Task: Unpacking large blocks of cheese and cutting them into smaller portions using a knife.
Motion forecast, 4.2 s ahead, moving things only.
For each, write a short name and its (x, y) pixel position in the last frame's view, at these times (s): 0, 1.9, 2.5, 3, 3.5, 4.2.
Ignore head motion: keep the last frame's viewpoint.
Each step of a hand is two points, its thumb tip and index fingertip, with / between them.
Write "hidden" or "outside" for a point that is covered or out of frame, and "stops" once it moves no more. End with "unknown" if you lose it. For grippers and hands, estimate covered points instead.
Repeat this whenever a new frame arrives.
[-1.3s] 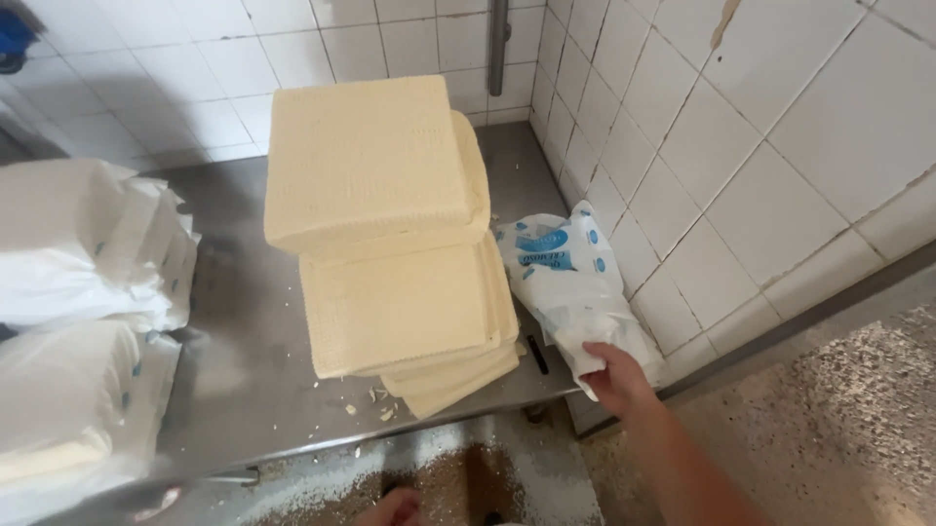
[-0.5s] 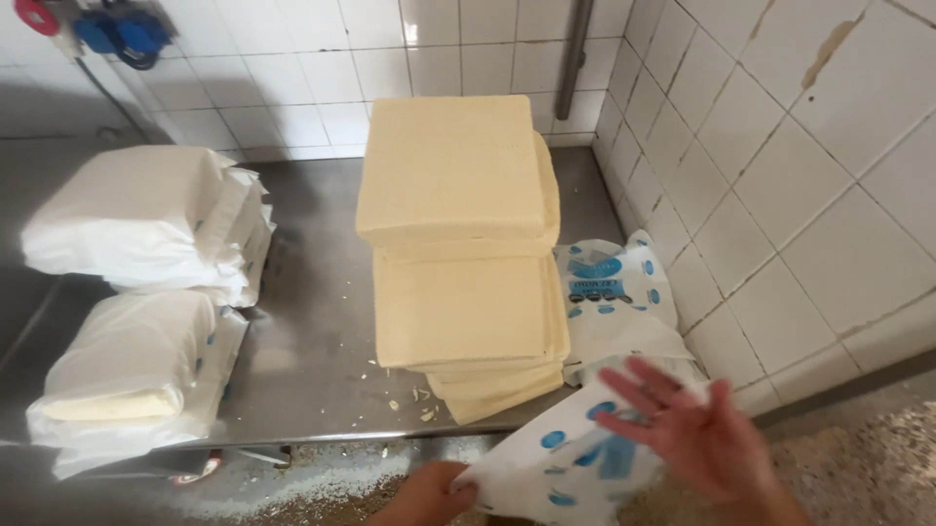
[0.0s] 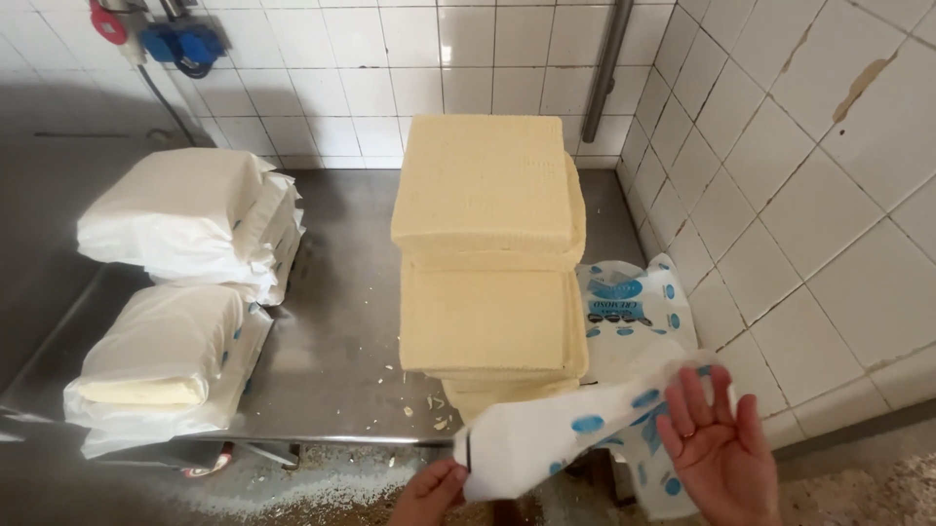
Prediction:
white plastic bag with blue print: (585, 435) (271, 289) (347, 182) hidden hidden (327, 245)
large square pale yellow cheese block: (483, 184) (483, 184) (468, 194) (463, 223) (496, 260) (479, 236)
left hand: (462, 475)/(472, 470) (376, 333)/(335, 287) (414, 300)/(416, 254) unknown
right hand: (747, 393)/(713, 368) (559, 260)/(571, 223) (518, 243)/(540, 244) (528, 308)/(556, 248) (550, 253)/(561, 217) (532, 248)/(577, 184)

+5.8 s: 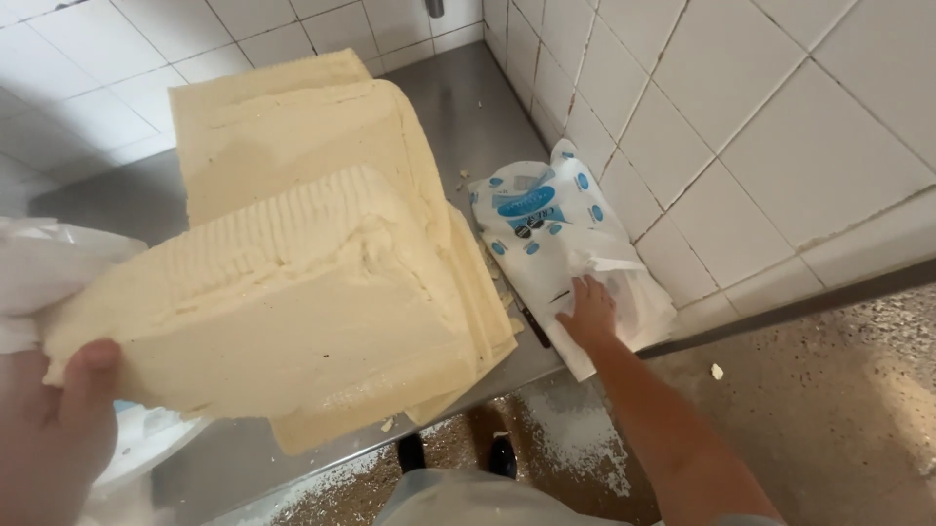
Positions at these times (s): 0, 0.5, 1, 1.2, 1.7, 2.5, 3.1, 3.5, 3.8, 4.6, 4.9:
white plastic bag with blue print: (73, 307) (16, 356) (21, 382) (29, 378) outside outside outside outside outside outside outside
large square pale yellow cheese block: (271, 300) (273, 314) (288, 315) (304, 317) (282, 353) (100, 422) (137, 411) (137, 411) (159, 406) (210, 382) (221, 403)
small knife with black handle: (528, 316) (528, 316) (521, 303) (523, 306) (590, 301) (230, 448) (236, 454) (240, 459) (296, 435) (325, 392) (323, 395)
left hand: (103, 351)/(68, 376) (108, 350)/(72, 281) (138, 342)/(111, 286) (155, 336)/(123, 293) (143, 338)/(147, 342) (121, 353)/(88, 396) (118, 364)/(145, 340) (136, 355)/(127, 372) (150, 337)/(106, 375) (129, 328)/(101, 360) (113, 339)/(89, 375)
right hand: (558, 315)/(571, 281) (543, 329)/(541, 312) (537, 324)/(536, 317) (522, 320)/(531, 318) (588, 328)/(596, 320) (313, 505)/(275, 458) (311, 514)/(271, 468) (330, 511)/(284, 462) (379, 471)/(337, 429) (397, 425)/(351, 390) (398, 422)/(348, 391)

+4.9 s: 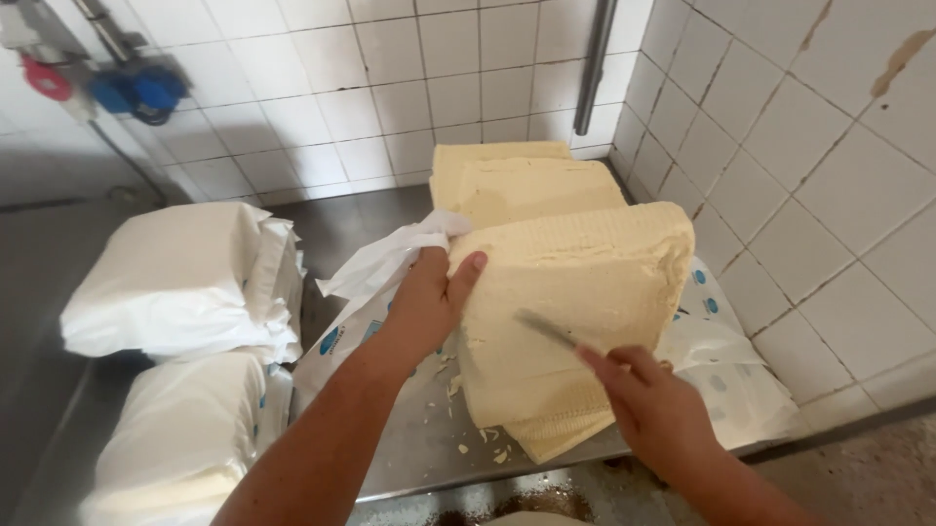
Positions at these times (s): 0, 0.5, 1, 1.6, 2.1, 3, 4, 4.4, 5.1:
small knife with black handle: (570, 342) (583, 332) (565, 334) (527, 353) (531, 328) (531, 328) (538, 335) (544, 350) (549, 320)
left hand: (476, 259)/(438, 284) (477, 261)/(445, 285) (479, 263)/(446, 286) (479, 257)/(446, 283) (477, 251)/(459, 261) (480, 249)/(455, 271) (482, 256)/(462, 241) (482, 258)/(462, 256) (483, 258)/(462, 254)
right hand: (613, 383)/(586, 345) (636, 397)/(596, 348) (617, 396)/(575, 347) (589, 388)/(540, 354) (598, 377)/(548, 339) (613, 375)/(544, 333) (635, 378)/(553, 338) (627, 387)/(560, 354) (629, 372)/(562, 330)

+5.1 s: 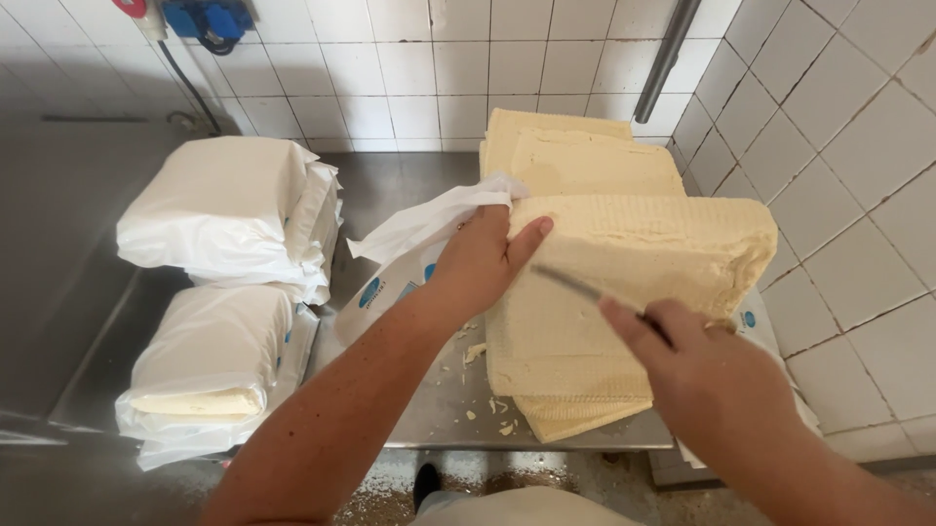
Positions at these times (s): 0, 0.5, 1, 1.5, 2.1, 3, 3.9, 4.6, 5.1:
white plastic bag with blue print: (405, 260) (403, 259) (403, 254) (407, 246) (424, 212) (419, 218) stops
small knife with black handle: (597, 295) (593, 338) (572, 336) (590, 358) (671, 323) (622, 361) (628, 347) (664, 294) (700, 286)
left hand: (542, 220)/(517, 215) (540, 217)/(515, 214) (541, 213)/(508, 231) (541, 211)/(513, 216) (610, 240)/(568, 197) (603, 235)/(550, 192) (600, 234)/(548, 189) (601, 232)/(548, 193) (596, 237)/(544, 196)
right hand: (672, 362)/(609, 307) (636, 379)/(608, 341) (619, 383)/(585, 348) (635, 398)/(604, 364) (727, 379)/(692, 339) (673, 398)/(640, 360) (679, 382)/(646, 347) (705, 340)/(683, 304) (721, 343)/(708, 307)

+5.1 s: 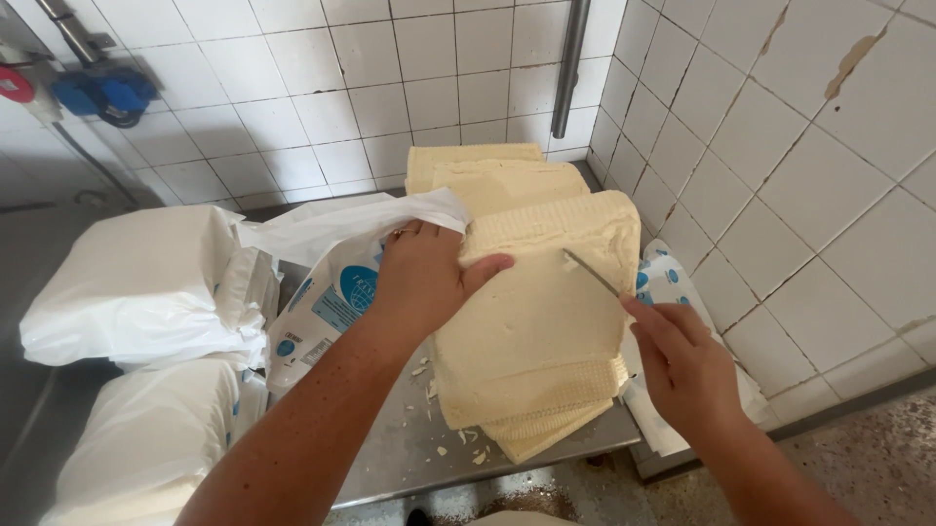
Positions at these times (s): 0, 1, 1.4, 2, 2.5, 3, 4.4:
small knife with black handle: (611, 289) (610, 468) (628, 500) (603, 338) (560, 346) (564, 359) (598, 352)
right hand: (639, 339)/(621, 307) (630, 477)/(614, 470) (626, 498)/(625, 506) (626, 380)/(615, 351) (577, 397)/(565, 362) (597, 400)/(578, 368) (612, 394)/(604, 368)

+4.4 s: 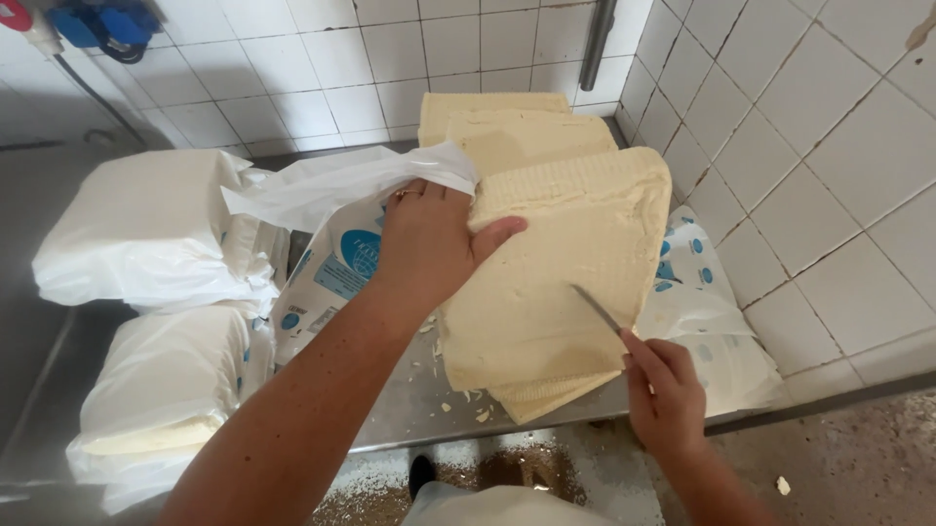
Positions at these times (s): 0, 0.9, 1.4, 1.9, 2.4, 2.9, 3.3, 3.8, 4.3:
small knife with black handle: (613, 323) (587, 358) (570, 367) (642, 342) (623, 345) (613, 341) (665, 300) (650, 304) (655, 259)
right hand: (623, 366)/(617, 339) (613, 391)/(604, 363) (598, 397)/(587, 369) (644, 387)/(647, 358) (642, 386)/(640, 355) (640, 374)/(637, 342) (679, 347)/(676, 314) (681, 350)/(675, 316) (680, 308)/(672, 274)

